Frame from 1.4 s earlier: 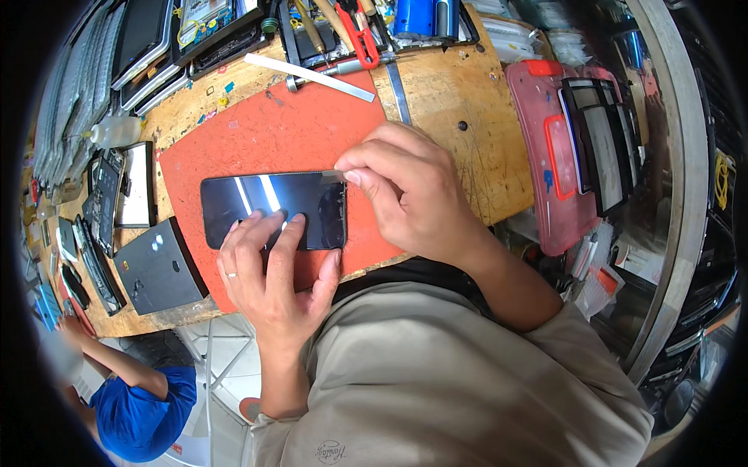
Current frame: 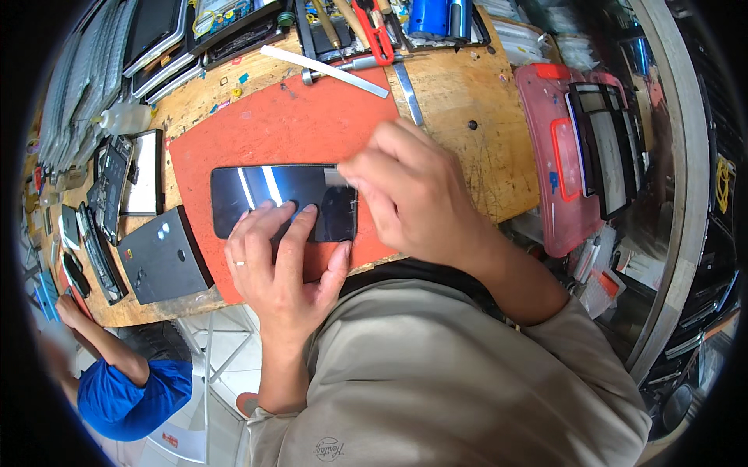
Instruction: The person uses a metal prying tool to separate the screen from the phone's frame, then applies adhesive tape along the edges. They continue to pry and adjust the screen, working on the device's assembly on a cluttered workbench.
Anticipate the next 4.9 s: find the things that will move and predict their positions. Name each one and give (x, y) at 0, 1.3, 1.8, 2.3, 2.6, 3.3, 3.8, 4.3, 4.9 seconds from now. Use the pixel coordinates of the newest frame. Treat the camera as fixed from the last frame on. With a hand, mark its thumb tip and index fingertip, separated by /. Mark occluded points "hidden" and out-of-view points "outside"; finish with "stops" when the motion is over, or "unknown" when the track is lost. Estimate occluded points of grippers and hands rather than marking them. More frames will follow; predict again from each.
small metal razor blade: (337, 176) (345, 170) (344, 172) (339, 196) (338, 193) (333, 180) (342, 200) (340, 225) (339, 216)
left hand: (340, 245)/(311, 212) (341, 244)/(309, 212) (341, 243)/(310, 211) (339, 242)/(309, 209) (327, 249)/(309, 210) (291, 257)/(269, 208) (294, 251)/(286, 204) stops
right hand: (361, 181)/(353, 173) (375, 178)/(369, 170) (370, 178)/(367, 168) (368, 194)/(359, 186) (374, 200)/(358, 191) (362, 199)/(366, 196) (367, 205)/(363, 200) (370, 211)/(361, 207) (368, 214)/(361, 215)

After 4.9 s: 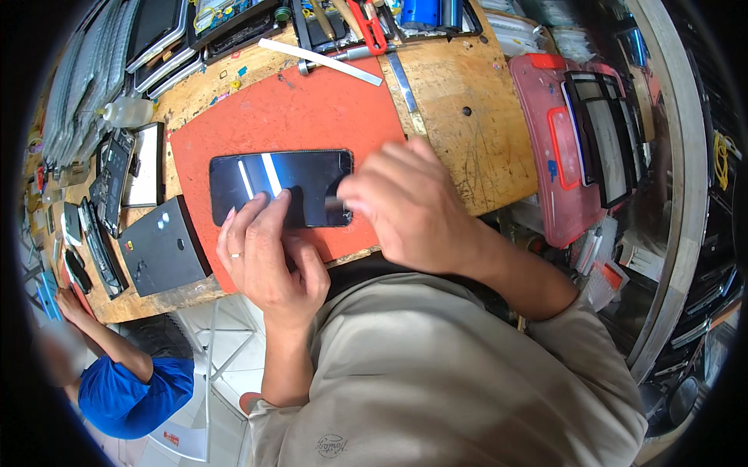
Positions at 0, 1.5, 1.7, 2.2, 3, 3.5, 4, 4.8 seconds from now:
small metal razor blade: (335, 203) (395, 167) (394, 202) (360, 289) (343, 177) (340, 189) (343, 183) (343, 192)
left hand: (286, 241)/(282, 195) (328, 221)/(303, 163) (385, 228)/(353, 156) (378, 296)/(358, 285) (345, 229)/(294, 121) (353, 237)/(290, 118) (350, 230)/(295, 122) (352, 231)/(288, 118)
right hand: (365, 201)/(357, 201) (401, 187)/(407, 177) (417, 219)/(419, 209) (383, 289)/(373, 288) (367, 176)/(365, 170) (365, 186)/(362, 178) (368, 187)/(363, 180) (366, 201)/(364, 194)

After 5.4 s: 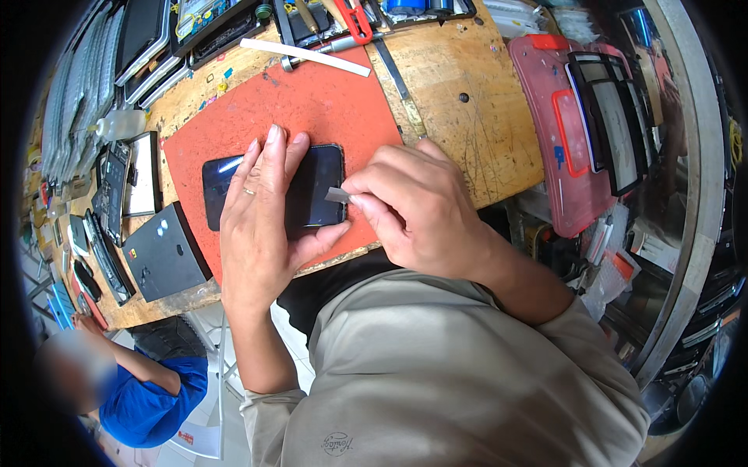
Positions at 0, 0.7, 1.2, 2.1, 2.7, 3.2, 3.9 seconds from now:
small metal razor blade: (338, 196) (372, 176) (370, 218) (344, 209) (350, 216) (349, 204) (389, 174)
left hand: (350, 226)/(274, 118) (347, 222)/(298, 122) (275, 133)/(270, 114) (343, 221)/(284, 140) (350, 217)/(287, 140) (348, 222)/(296, 149) (332, 139)/(316, 126)
right hand: (360, 200)/(359, 194) (390, 194)/(386, 183) (393, 229)/(388, 211) (366, 221)/(360, 211) (375, 231)/(362, 211) (377, 222)/(361, 199) (413, 189)/(403, 172)

